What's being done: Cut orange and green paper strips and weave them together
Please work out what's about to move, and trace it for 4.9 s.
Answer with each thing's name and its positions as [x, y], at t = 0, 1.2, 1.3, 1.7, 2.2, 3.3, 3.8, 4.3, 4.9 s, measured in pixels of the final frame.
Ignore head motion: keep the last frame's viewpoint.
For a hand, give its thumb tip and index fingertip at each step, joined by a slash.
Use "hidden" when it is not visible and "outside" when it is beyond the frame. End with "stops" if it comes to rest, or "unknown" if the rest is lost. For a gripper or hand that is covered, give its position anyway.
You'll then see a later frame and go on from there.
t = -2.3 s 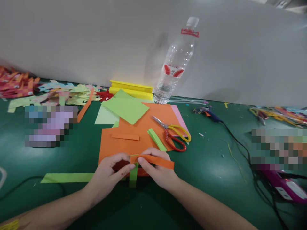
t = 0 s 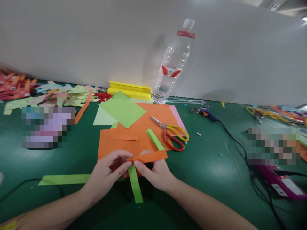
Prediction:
folded orange paper strip: [147, 157] [144, 153] [142, 151] [136, 144] [142, 156] [143, 156] [143, 156] [145, 161] [144, 162]
folded green paper strip: [135, 183] [129, 182] [128, 179] [120, 167] [122, 176] [122, 178] [122, 177] [121, 179] [121, 181]
folded green paper strip: [155, 139] [155, 139] [155, 139] [152, 135] [155, 130] [166, 146] [165, 140] [161, 142] [158, 146]
left hand: [130, 162]/[130, 160] [128, 157]/[125, 164] [126, 155]/[123, 163] [120, 147]/[119, 150] [125, 155]/[125, 159] [127, 156]/[124, 161] [126, 155]/[125, 160] [127, 158]/[127, 160] [127, 158]/[127, 161]
right hand: [136, 162]/[137, 166] [147, 150]/[151, 162] [155, 143]/[153, 153] [154, 137]/[157, 134] [156, 133]/[159, 130] [163, 133]/[158, 136] [166, 134]/[164, 142] [152, 138]/[152, 141] [149, 142]/[150, 144]

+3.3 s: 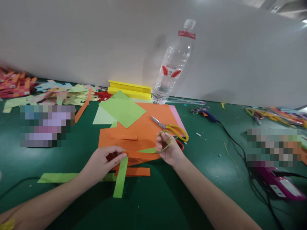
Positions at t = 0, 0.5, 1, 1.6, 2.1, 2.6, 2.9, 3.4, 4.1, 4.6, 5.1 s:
folded orange paper strip: [142, 156] [142, 156] [144, 160] [143, 162] stops
folded green paper strip: [166, 146] [165, 140] [161, 142] [157, 145] [156, 145] [151, 145] [151, 145] [152, 145] [151, 146] [151, 146] [150, 148]
right hand: [162, 133]/[158, 136] [165, 134]/[163, 142] [152, 137]/[152, 141] [149, 142]/[149, 143] [146, 142]/[149, 145] [145, 143]/[149, 146] [145, 142]/[150, 144] [145, 141]/[150, 145] [145, 142]/[149, 145] stops

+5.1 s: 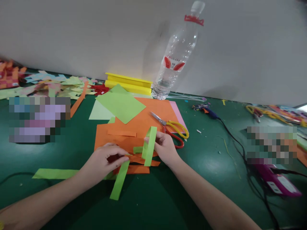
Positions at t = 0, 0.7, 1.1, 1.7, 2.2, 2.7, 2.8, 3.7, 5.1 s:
folded orange paper strip: [143, 161] [142, 162] [140, 160] [141, 157] [142, 157] [141, 157] [141, 158] [141, 158] [137, 155]
folded green paper strip: [151, 146] [150, 150] [150, 155] [155, 154] [156, 156] [157, 156] [157, 156] [157, 153] [149, 171]
right hand: [144, 141]/[149, 144] [147, 144]/[147, 146] [148, 145]/[147, 147] [149, 143]/[147, 144] [149, 143]/[147, 144] [149, 142]/[147, 143] [149, 142]/[147, 144] [149, 141]/[147, 142] [138, 152]/[135, 148]

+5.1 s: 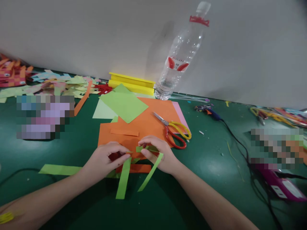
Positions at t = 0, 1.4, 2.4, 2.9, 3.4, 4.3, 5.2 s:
folded orange paper strip: [140, 155] [139, 145] [133, 135] [130, 133] [132, 135] [140, 140] [146, 148]
folded green paper strip: [123, 178] [122, 172] [118, 165] [118, 162] [120, 160] [126, 172] [129, 178]
folded green paper strip: [152, 171] [161, 160] [150, 146] [147, 143] [147, 146] [134, 161] [137, 165]
left hand: [128, 155]/[128, 158] [125, 148]/[123, 152] [117, 140]/[116, 144] [116, 138]/[115, 142] [118, 139]/[117, 143] [123, 147]/[121, 153] [128, 154]/[125, 159]
right hand: [141, 152]/[138, 147] [151, 146]/[151, 132] [159, 133]/[151, 127] [148, 140]/[142, 142] [146, 143]/[147, 152] [131, 163]/[141, 168] [137, 158]/[137, 148]

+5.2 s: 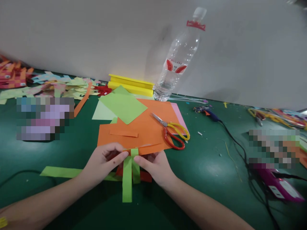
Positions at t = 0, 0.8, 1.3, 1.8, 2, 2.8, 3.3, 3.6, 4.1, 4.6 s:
folded orange paper strip: [144, 149] [147, 154] [145, 150] [145, 151] [144, 151] [142, 154] [141, 153] [136, 140] stops
folded green paper strip: [127, 179] [130, 185] [131, 180] [131, 178] [131, 177] [123, 173] [121, 172] [117, 161] [115, 162] [115, 164]
folded green paper strip: [136, 165] [139, 171] [142, 176] [140, 176] [140, 177] [130, 172] [128, 172] [124, 159] [122, 163] [122, 163]
folded green paper strip: [140, 150] [140, 150] [140, 150] [140, 150] [140, 150] [140, 150] [140, 150] [140, 150] [140, 150] [147, 149]
left hand: [127, 154]/[124, 160] [129, 160]/[126, 165] [127, 157]/[123, 167] [128, 158]/[126, 165] [129, 159]/[131, 160] [128, 154]/[128, 160] [127, 151]/[126, 160] [120, 141]/[120, 148] [120, 142]/[118, 150] [121, 141]/[117, 152]
right hand: [135, 158]/[135, 149] [137, 160]/[139, 157] [132, 160]/[133, 165] [133, 161]/[128, 160] [132, 161]/[128, 158] [133, 157]/[140, 164] [138, 154]/[142, 165] [147, 144]/[148, 151] [154, 139]/[152, 142] [148, 151]/[150, 149]

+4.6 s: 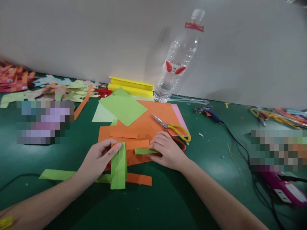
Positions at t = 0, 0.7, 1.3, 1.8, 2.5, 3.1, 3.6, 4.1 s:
folded green paper strip: [146, 151] [148, 152] [145, 151] [143, 151] [150, 140] [150, 138] [150, 138] [151, 135]
right hand: [148, 154]/[150, 151] [154, 143]/[153, 145] [148, 154]/[145, 151] [147, 156]/[146, 153] [156, 143]/[153, 143] [154, 140]/[156, 137] [153, 142]/[151, 139] [152, 143]/[153, 137]

